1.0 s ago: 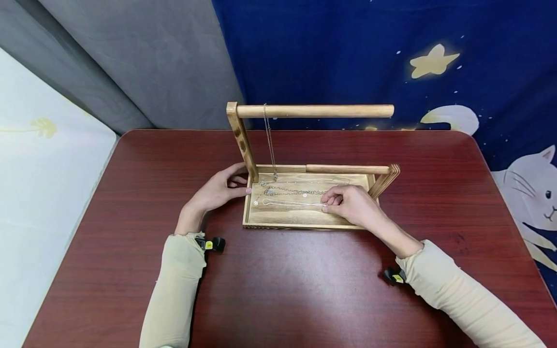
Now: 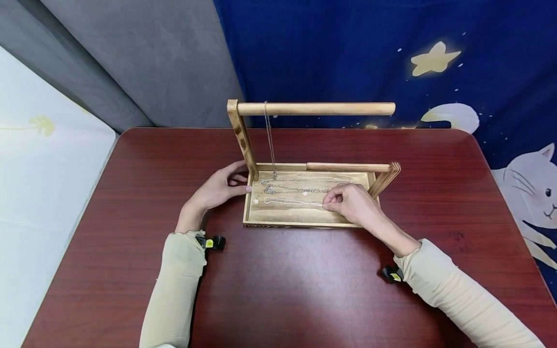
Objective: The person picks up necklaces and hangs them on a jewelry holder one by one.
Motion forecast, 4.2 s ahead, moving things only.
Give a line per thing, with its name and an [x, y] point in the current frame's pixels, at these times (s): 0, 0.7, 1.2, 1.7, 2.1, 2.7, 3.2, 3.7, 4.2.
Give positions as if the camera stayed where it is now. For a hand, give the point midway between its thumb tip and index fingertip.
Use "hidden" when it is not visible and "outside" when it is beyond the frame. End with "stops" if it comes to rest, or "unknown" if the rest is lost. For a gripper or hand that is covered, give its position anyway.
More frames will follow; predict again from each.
smooth thin silver necklace: [302, 204] [303, 203] [304, 203] [309, 203] [310, 202] [313, 202] [317, 203] [323, 204] [330, 205]

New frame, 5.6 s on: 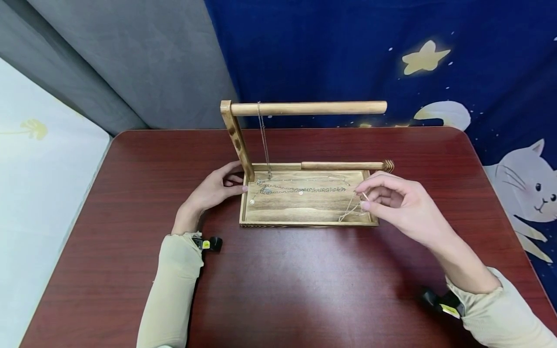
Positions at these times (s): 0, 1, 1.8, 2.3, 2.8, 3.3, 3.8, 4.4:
smooth thin silver necklace: [354, 207] [385, 195] [407, 181] [413, 169] [413, 151] [405, 140] [388, 130] [379, 130]
right hand: [355, 199] [387, 189] [416, 174] [422, 157] [421, 140] [413, 129] [402, 115] [386, 114]

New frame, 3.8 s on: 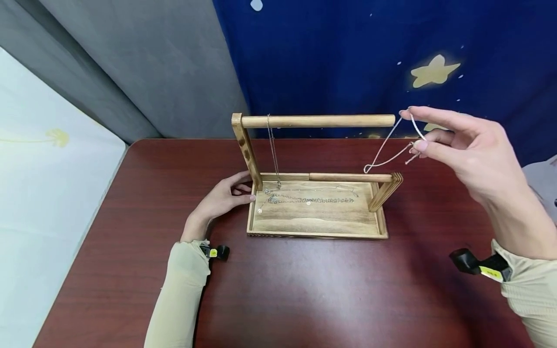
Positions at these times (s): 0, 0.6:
right hand: [410, 128] [394, 126]

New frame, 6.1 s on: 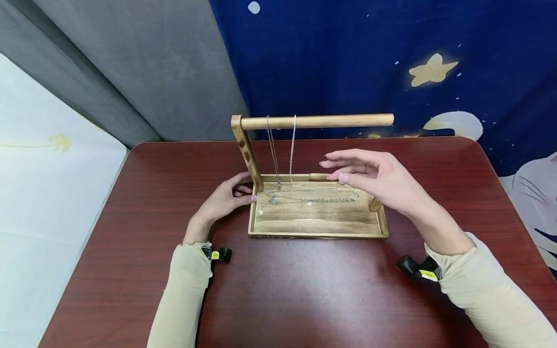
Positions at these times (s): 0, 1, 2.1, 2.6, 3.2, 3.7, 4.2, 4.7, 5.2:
right hand: [328, 166] [336, 190] [334, 197] [328, 199] [323, 199] [320, 200] [319, 199] [321, 200] [321, 203]

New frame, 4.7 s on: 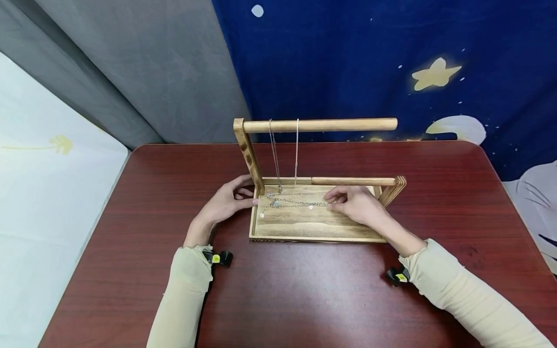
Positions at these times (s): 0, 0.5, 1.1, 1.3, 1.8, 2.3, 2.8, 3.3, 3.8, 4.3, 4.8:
chunky silver link necklace with pendant: [305, 204] [305, 204] [306, 204] [306, 204] [305, 205] [307, 206] [310, 207] [311, 207] [313, 209] [316, 212] [318, 213]

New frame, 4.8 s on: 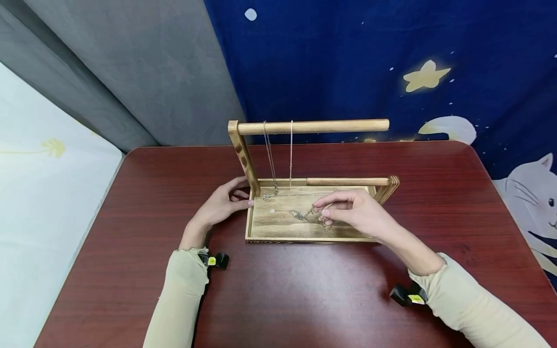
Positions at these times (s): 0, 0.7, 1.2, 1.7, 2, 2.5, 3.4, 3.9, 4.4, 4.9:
chunky silver link necklace with pendant: [313, 214] [320, 213] [328, 209] [343, 203] [360, 202] [370, 199] [403, 190] [419, 181] [431, 171] [431, 153]
right hand: [314, 210] [319, 206] [328, 201] [347, 191] [364, 188] [381, 181] [419, 176] [439, 167] [456, 153] [455, 134]

